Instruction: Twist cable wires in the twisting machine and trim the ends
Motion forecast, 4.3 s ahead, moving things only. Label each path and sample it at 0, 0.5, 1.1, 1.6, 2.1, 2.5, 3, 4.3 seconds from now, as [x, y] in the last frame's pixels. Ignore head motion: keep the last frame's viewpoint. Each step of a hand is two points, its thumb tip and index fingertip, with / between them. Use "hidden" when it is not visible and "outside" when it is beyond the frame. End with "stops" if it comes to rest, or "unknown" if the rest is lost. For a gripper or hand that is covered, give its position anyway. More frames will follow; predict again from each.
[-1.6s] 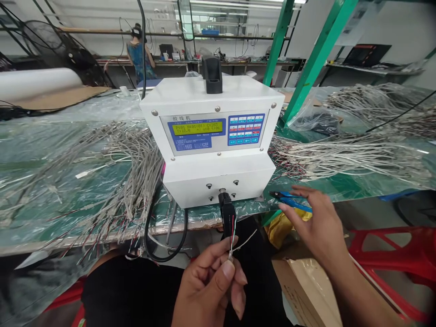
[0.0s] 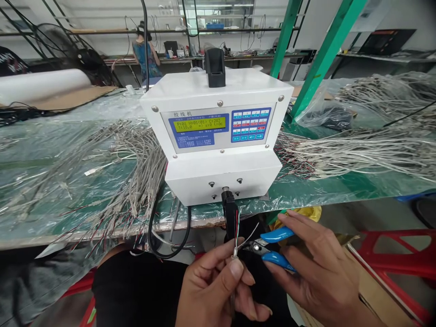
blue-handled wire cutters: [270, 247] [269, 247] [272, 248] [291, 274] [270, 262] [268, 261] [270, 266] [274, 260]
left hand: [250, 261]/[244, 242] [253, 264]/[247, 244] [255, 267]/[248, 249] [238, 255]/[244, 243] [251, 265]/[243, 243] [252, 265]/[244, 244] [253, 265]/[243, 243] [253, 261]/[245, 241]
right hand: [271, 252]/[283, 259] [269, 252]/[281, 254] [279, 263]/[291, 260] [292, 282]/[275, 272] [268, 272]/[272, 263] [267, 269]/[271, 265] [272, 271]/[278, 270] [276, 263]/[286, 271]

